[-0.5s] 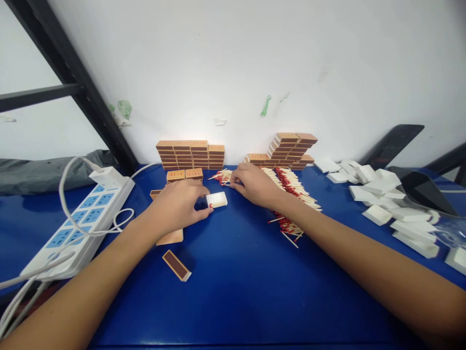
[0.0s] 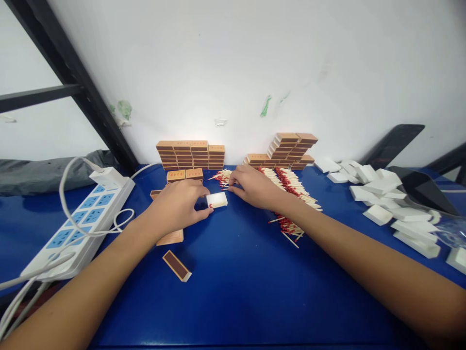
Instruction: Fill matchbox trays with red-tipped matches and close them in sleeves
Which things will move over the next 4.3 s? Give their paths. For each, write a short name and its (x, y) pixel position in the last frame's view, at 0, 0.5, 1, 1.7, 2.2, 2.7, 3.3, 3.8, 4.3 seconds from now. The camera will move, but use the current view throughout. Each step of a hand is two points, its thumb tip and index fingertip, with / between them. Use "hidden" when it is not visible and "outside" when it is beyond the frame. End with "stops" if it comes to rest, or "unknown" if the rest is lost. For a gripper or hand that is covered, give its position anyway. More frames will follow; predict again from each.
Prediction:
red-tipped match: hidden hidden hidden (228, 187) (230, 195) (226, 199) hidden hidden hidden
red-tipped match: hidden hidden hidden hidden hidden hidden hidden (227, 188) (215, 198)
right hand: (231, 187)/(232, 188) (232, 187)/(233, 192) (228, 186)/(229, 188) (237, 184)/(238, 188) (241, 192)/(242, 198) (233, 194)/(232, 196) (229, 196)/(229, 197) (232, 187)/(234, 191) (220, 196)/(222, 197)

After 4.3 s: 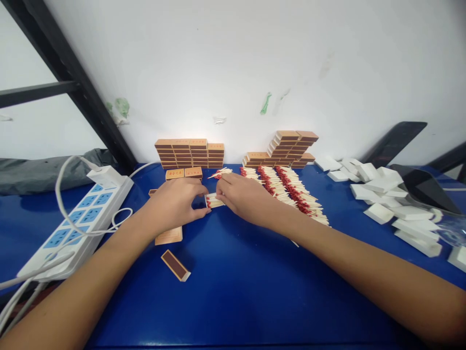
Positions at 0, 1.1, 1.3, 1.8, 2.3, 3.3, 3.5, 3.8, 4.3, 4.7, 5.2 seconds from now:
red-tipped match: hidden hidden hidden hidden hidden (227, 185) (221, 187) (213, 196) hidden hidden hidden
right hand: (219, 194)/(221, 195) (222, 192)/(221, 193) (221, 192)/(221, 193) (220, 192)/(221, 193) (233, 180)/(234, 182) (233, 182)/(236, 185) (227, 184)/(229, 188) (221, 191)/(222, 197) (228, 176)/(226, 179) (234, 179)/(233, 179) (232, 180)/(233, 182)

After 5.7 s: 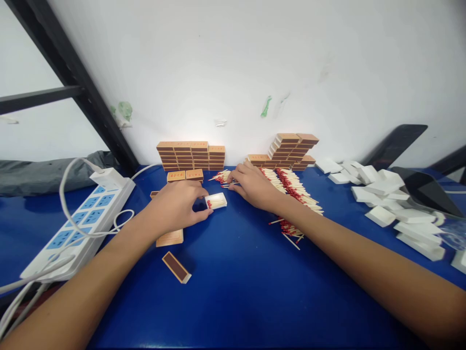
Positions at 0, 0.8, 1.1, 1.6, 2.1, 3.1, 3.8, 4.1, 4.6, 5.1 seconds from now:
red-tipped match: hidden hidden (233, 184) (226, 186) (218, 193) hidden hidden hidden hidden hidden
red-tipped match: hidden hidden hidden hidden hidden hidden (228, 186) (214, 200) hidden hidden
right hand: (230, 185)/(230, 186) (230, 177)/(231, 181) (237, 181)/(240, 186) (231, 182)/(233, 186) (223, 190)/(225, 192) (233, 181)/(236, 185) (232, 182)/(235, 185) (219, 196)/(222, 199) (214, 200)/(217, 203) (235, 181)/(234, 181)

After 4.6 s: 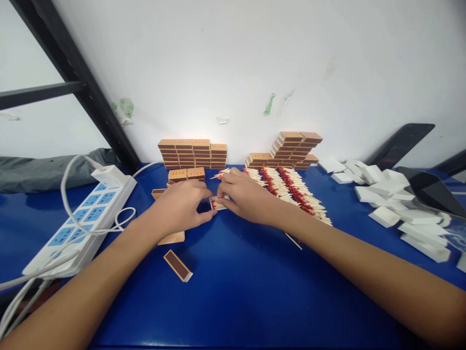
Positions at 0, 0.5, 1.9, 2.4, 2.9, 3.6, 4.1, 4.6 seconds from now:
red-tipped match: hidden hidden (227, 189) (229, 192) (228, 192) (220, 197) hidden hidden
right hand: (216, 199)/(219, 201) (237, 179)/(235, 180) (232, 186)/(236, 192) (235, 190)/(238, 195) (238, 189)/(235, 192) (229, 194)/(227, 201) (225, 194)/(225, 200) (224, 195)/(223, 201)

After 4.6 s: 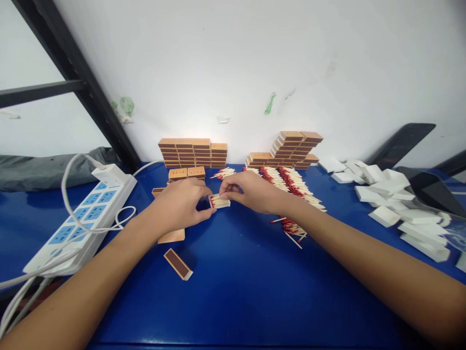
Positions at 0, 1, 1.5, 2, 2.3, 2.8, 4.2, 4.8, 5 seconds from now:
left hand: (213, 208)/(208, 203) (212, 208)/(209, 203) (219, 203)/(219, 202) (216, 196)/(215, 202) (218, 198)/(218, 202) (222, 202)/(223, 202) (217, 211)/(212, 204) stops
right hand: (225, 194)/(223, 200) (225, 193)/(227, 198) (227, 194)/(225, 201) (224, 184)/(229, 191) (235, 169)/(244, 177) (240, 177)/(234, 182) (232, 183)/(229, 188) (232, 186)/(226, 189) (232, 188)/(233, 191)

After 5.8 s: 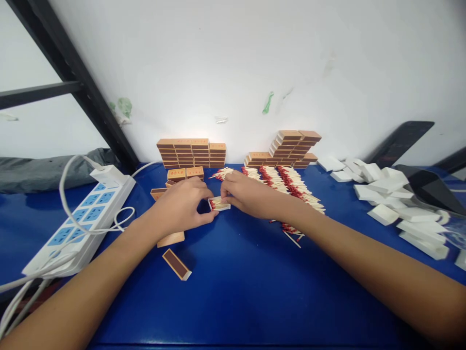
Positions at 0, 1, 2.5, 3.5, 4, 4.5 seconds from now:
right hand: (225, 197)/(225, 202) (234, 183)/(234, 184) (223, 197)/(224, 201) (235, 181)/(235, 183) (233, 184)/(237, 188) (228, 186)/(233, 191)

